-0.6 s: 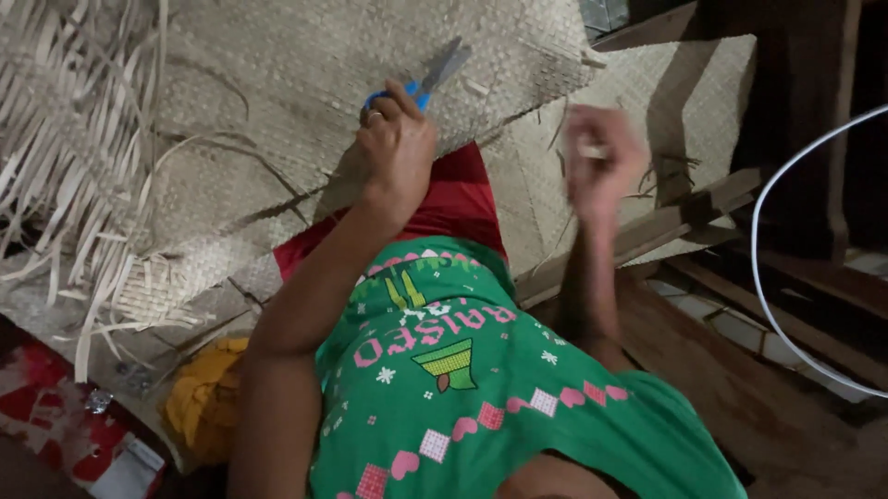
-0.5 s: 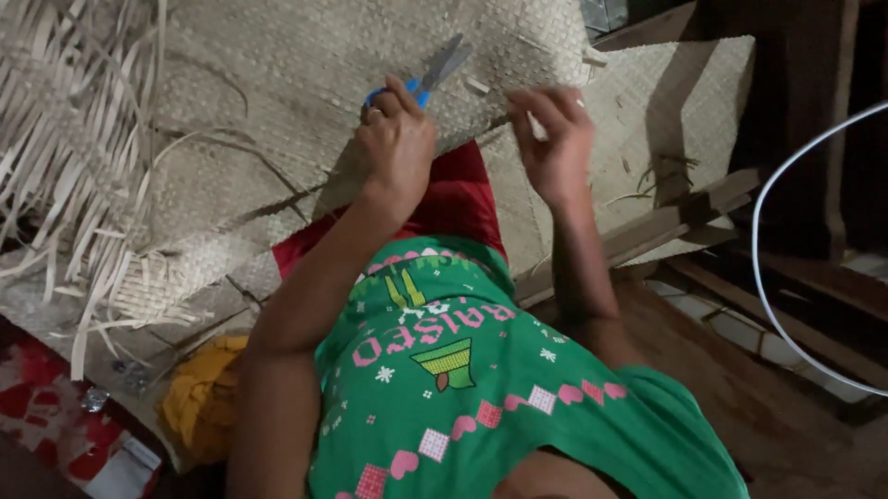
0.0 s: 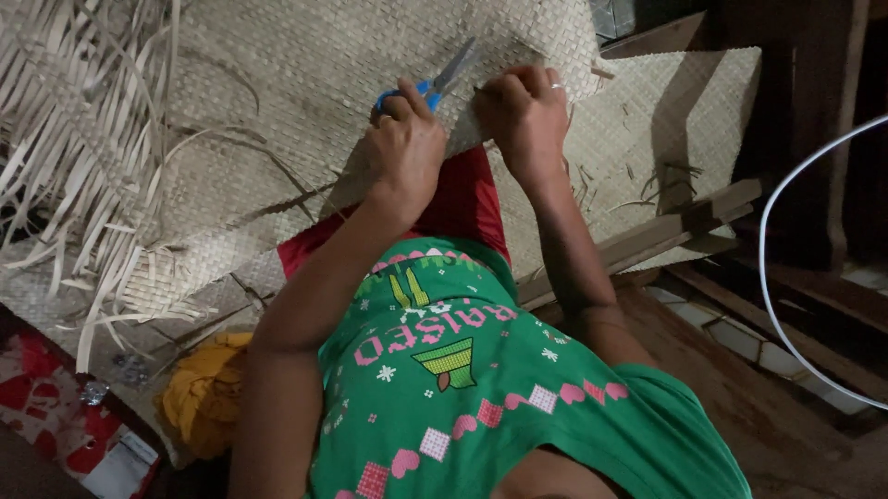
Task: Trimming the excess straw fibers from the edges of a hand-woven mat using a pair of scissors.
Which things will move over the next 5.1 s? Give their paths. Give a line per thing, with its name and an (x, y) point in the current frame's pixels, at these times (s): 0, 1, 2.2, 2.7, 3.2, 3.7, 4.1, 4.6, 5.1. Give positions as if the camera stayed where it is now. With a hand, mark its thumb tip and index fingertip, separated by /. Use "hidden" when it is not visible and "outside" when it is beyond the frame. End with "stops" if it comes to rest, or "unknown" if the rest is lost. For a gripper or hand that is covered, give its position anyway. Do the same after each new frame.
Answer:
blue-handled scissors: (436, 87) (434, 90) (424, 113) (446, 134) (456, 111) (455, 105) (453, 103) (446, 133) (431, 116)
left hand: (416, 116)/(400, 77) (419, 118)/(404, 80) (401, 133)/(388, 106) (430, 170)/(408, 127) (439, 159)/(441, 166) (439, 147)/(444, 169) (437, 147)/(440, 164) (422, 156)/(412, 119) (407, 145)/(401, 108)
right hand: (488, 88)/(491, 85) (490, 83)/(490, 82) (494, 81)/(490, 82) (486, 62)/(478, 69) (487, 66)/(476, 71) (486, 62)/(475, 74) (482, 61)/(473, 76) (529, 55)/(518, 57) (649, 136)/(653, 125)

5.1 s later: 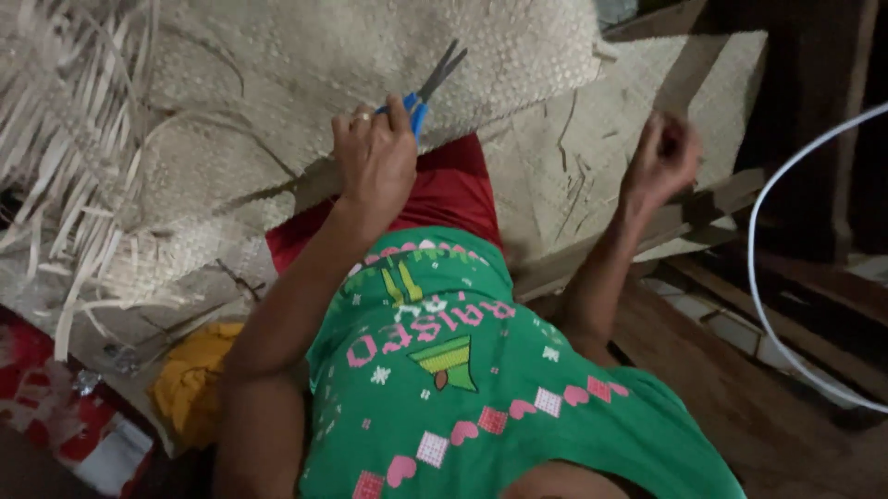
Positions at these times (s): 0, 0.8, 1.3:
left hand: (398, 128)/(391, 89) (406, 121)/(394, 75) (400, 120)/(396, 116)
right hand: (648, 118)/(652, 107) (489, 63)/(491, 64) (481, 63)/(489, 63)

